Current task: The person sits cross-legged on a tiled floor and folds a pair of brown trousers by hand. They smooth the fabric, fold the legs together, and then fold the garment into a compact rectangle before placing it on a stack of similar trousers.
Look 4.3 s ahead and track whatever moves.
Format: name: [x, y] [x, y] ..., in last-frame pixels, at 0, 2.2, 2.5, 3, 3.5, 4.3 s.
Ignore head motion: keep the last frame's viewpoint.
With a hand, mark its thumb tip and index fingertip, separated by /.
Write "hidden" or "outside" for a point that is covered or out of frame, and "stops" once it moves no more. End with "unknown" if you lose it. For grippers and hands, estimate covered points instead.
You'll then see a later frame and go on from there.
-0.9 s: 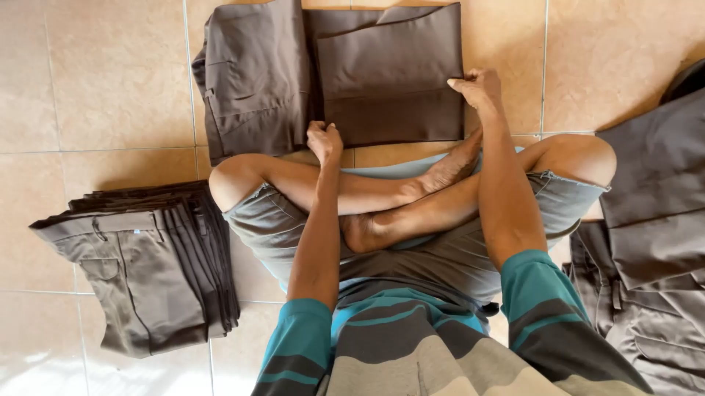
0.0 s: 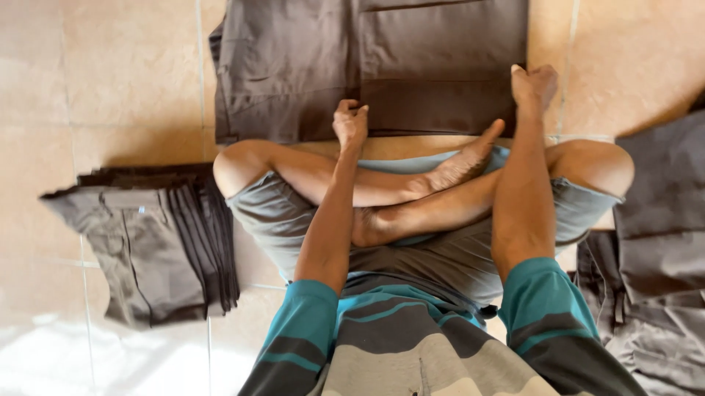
brown trousers: [369, 66] [325, 60] [408, 54] [410, 49] [414, 50] [400, 62]
left hand: [365, 106]/[358, 104] [376, 104]/[384, 102] [347, 106]/[350, 101] [334, 49]/[334, 63] [342, 14]/[328, 8] [337, 85]/[323, 84]
right hand: [516, 65]/[528, 75] [399, 74]/[415, 72] [473, 80]/[496, 74] [423, 94]/[447, 63] [424, 92]/[449, 62] [437, 79]/[460, 58]

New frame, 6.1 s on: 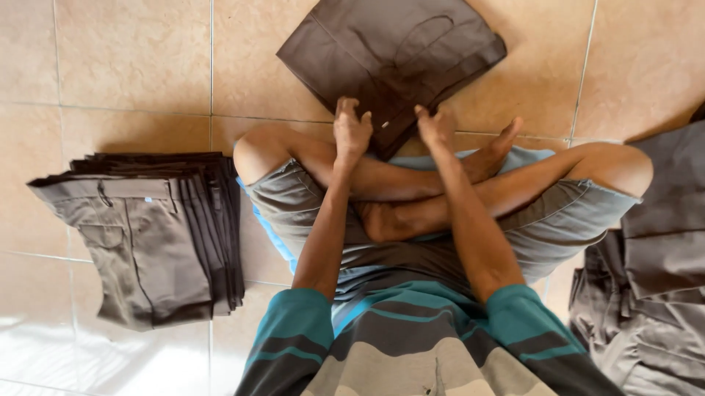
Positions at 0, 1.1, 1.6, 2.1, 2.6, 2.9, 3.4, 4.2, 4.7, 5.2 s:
brown trousers: [391, 61] [410, 53] [412, 52] [410, 55] [413, 49] [413, 44] [418, 47] [414, 52] [415, 58] [419, 58]
left hand: [372, 115]/[363, 106] [338, 100]/[329, 104] [363, 105]/[362, 118] [365, 110]/[360, 120] [379, 127]/[374, 136] [389, 132]/[369, 129] [392, 142]/[385, 141] [385, 136]/[378, 134] [326, 102]/[326, 112] [373, 118]/[359, 122]
right hand: [419, 104]/[434, 109] [482, 80]/[488, 73] [504, 56]/[523, 65] [513, 67]/[523, 68] [388, 146]/[395, 121] [405, 139]/[407, 138] [430, 149]/[432, 146] [428, 154]/[426, 163] [435, 179]/[443, 158] [435, 172]/[442, 155]

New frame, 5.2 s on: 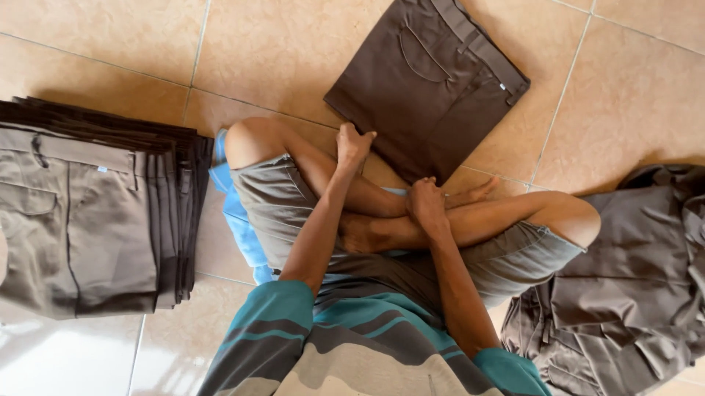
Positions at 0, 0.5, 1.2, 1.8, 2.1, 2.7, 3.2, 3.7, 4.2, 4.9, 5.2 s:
brown trousers: [427, 86] [397, 66] [407, 76] [411, 63] [414, 61] [418, 88] [412, 104] [416, 103] [416, 100] [414, 101] [406, 103]
left hand: [374, 132]/[358, 132] [356, 80]/[327, 59] [386, 94]/[363, 51] [388, 95]/[362, 53] [358, 84]/[337, 53] [325, 99]/[317, 90] [319, 102]/[317, 90] [326, 102]/[328, 91] [334, 85]/[322, 79] [340, 85]/[334, 77] [341, 89]/[339, 73]
right hand: [418, 194]/[427, 180] [441, 140]/[437, 143] [454, 123]/[468, 131] [420, 115]/[447, 91] [446, 114]/[471, 98] [446, 139]/[460, 147] [450, 138]/[467, 137] [451, 131]/[477, 114] [453, 128]/[466, 132] [438, 127]/[467, 107] [438, 129]/[464, 111]

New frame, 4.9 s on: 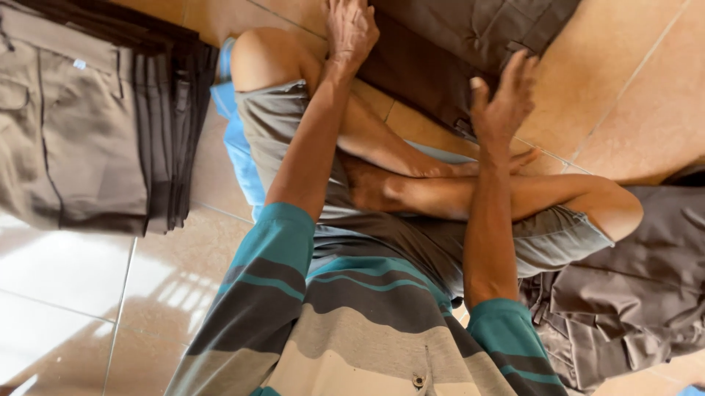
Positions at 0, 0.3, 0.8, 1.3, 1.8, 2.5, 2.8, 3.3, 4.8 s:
brown trousers: [457, 44] [448, 46] [447, 47] [452, 43] [456, 33] [420, 13] outside outside [26, 120]
left hand: [371, 9]/outside [372, 14]/outside [383, 20]/outside [376, 2]/outside [377, 4]/outside [325, 3]/outside [169, 38]/outside outside [62, 143]/outside
right hand: [477, 83]/[518, 62] [478, 85]/[514, 66] [489, 79]/[516, 64] [505, 81]/[519, 87] [510, 69]/[518, 72] [508, 21]/[514, 26] outside outside outside

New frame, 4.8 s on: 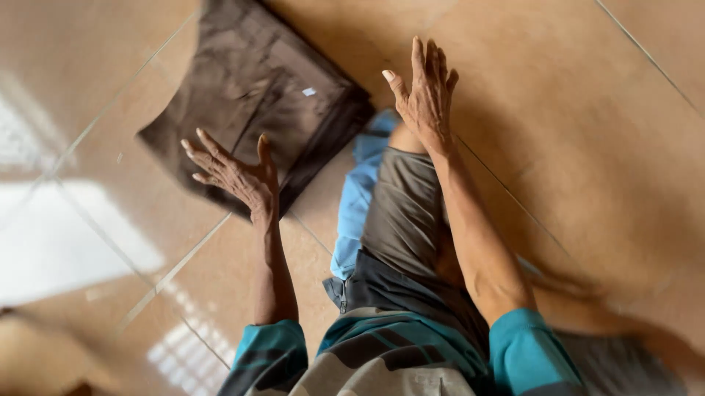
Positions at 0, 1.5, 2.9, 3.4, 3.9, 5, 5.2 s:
brown trousers with mauve lining: hidden outside outside outside outside [585, 202] [586, 207]
left hand: [264, 134]/[200, 134] outside outside outside [701, 326]/outside [495, 170]/[517, 156] [512, 160]/[541, 146]
right hand: [388, 75]/[418, 41] outside outside outside outside [535, 244]/[547, 233] [559, 238]/[534, 250]

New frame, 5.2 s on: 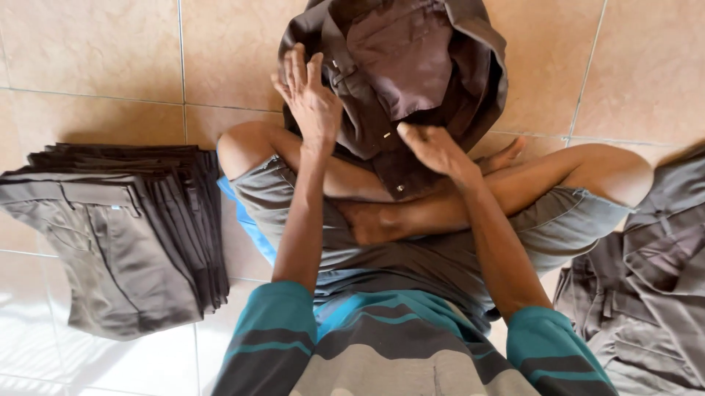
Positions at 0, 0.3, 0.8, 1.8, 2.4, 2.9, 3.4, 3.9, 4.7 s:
brown trousers with mauve lining: [394, 86] [393, 90] [390, 87] [399, 102] [396, 111] [401, 112] stops
left hand: [320, 92]/[323, 62] [373, 88]/[348, 77] [404, 102]/[399, 98] [346, 112]/[319, 86] [372, 105]/[363, 113] [381, 125]/[372, 101] [389, 120]/[383, 102] [398, 132]/[394, 112] [396, 130]/[396, 121]
right hand: [400, 128]/[404, 149] [431, 118]/[435, 116] [470, 93]/[459, 96] [504, 96]/[450, 130] [457, 114]/[428, 100] [441, 115]/[426, 90] [421, 137]/[412, 101] [412, 129]/[406, 124] [409, 127]/[417, 114]

